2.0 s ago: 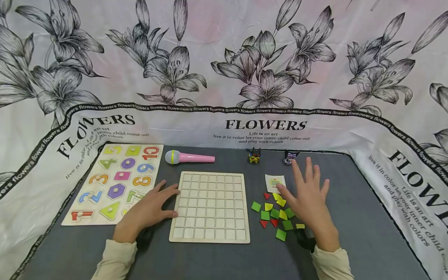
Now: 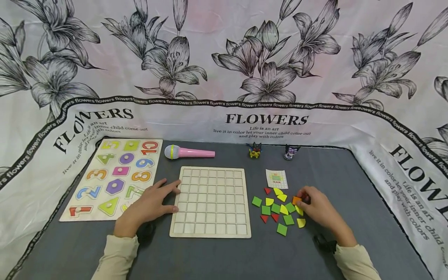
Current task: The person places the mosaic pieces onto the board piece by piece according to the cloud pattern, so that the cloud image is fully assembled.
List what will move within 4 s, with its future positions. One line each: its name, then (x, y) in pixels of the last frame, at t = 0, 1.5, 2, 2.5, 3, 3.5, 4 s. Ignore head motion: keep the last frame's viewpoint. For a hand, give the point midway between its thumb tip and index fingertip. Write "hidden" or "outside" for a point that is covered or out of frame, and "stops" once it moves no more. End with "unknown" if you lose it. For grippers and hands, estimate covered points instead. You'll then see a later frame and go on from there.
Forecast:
orange square mosaic piece: (297, 201) (229, 182) (216, 180) stops
right hand: (298, 200) (233, 179) (222, 177) (217, 177) (218, 178) (237, 179) (265, 185)

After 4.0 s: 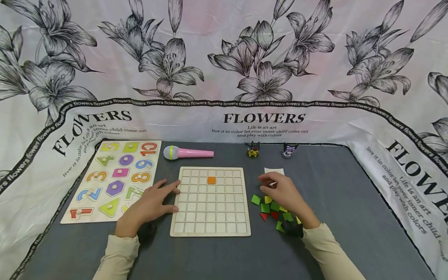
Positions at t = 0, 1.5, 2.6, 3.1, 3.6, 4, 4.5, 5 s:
yellow quarter-circle mosaic piece: hidden (272, 189) (226, 179) (220, 181) stops
right hand: (263, 183) (273, 190) (230, 178) (225, 178) (222, 179) (226, 179) (246, 178) (270, 184)

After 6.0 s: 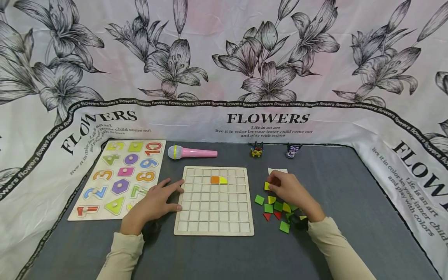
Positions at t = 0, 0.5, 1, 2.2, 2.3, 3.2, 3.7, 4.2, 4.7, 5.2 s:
yellow quarter-circle mosaic piece: (267, 186) (250, 185) (237, 186) (232, 187) stops
yellow quarter-circle mosaic piece: (272, 199) (272, 199) (272, 199) (272, 199) (272, 199) (272, 199) (270, 197) (258, 189) (242, 189) (234, 191)
right hand: (271, 185) (254, 183) (241, 185) (244, 185) (248, 184) (273, 198) (270, 197) (258, 187) (243, 187) (237, 189)

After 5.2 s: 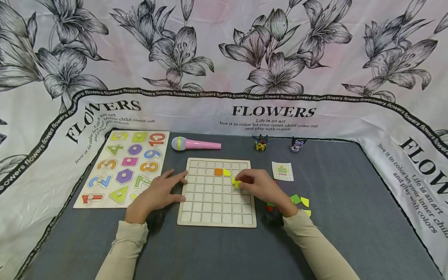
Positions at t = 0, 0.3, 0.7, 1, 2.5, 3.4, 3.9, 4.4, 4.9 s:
yellow quarter-circle mosaic piece: hidden (290, 201) (290, 201) (290, 201) hidden (286, 193) (258, 179) (236, 172) (218, 170)
right hand: (240, 183) (238, 184) (238, 187) (237, 187) (284, 191) (287, 192) (260, 177) (238, 172) (222, 168)

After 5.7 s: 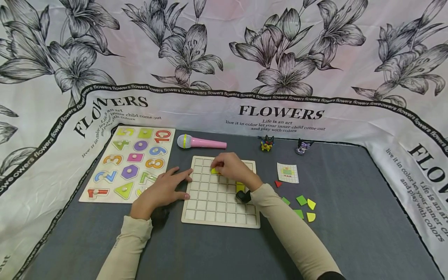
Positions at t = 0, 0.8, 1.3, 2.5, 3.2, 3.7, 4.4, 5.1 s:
yellow quarter-circle mosaic piece: (311, 205) (311, 205) (311, 205) hidden (313, 201) (302, 195) (268, 188) (233, 178)
right hand: (217, 168) (222, 169) (244, 173) (303, 193) (313, 202) (301, 192) (270, 187) (238, 177)

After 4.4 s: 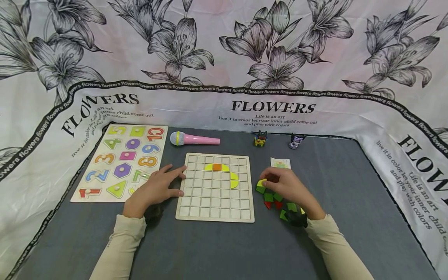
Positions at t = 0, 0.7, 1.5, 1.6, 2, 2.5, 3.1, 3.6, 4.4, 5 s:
yellow quarter-circle mosaic piece: (261, 183) (227, 174) (202, 173) stops
right hand: (264, 182) (231, 173) (207, 169) (206, 170) (203, 172) (205, 171) (221, 171) (246, 175) (285, 192) (302, 208)

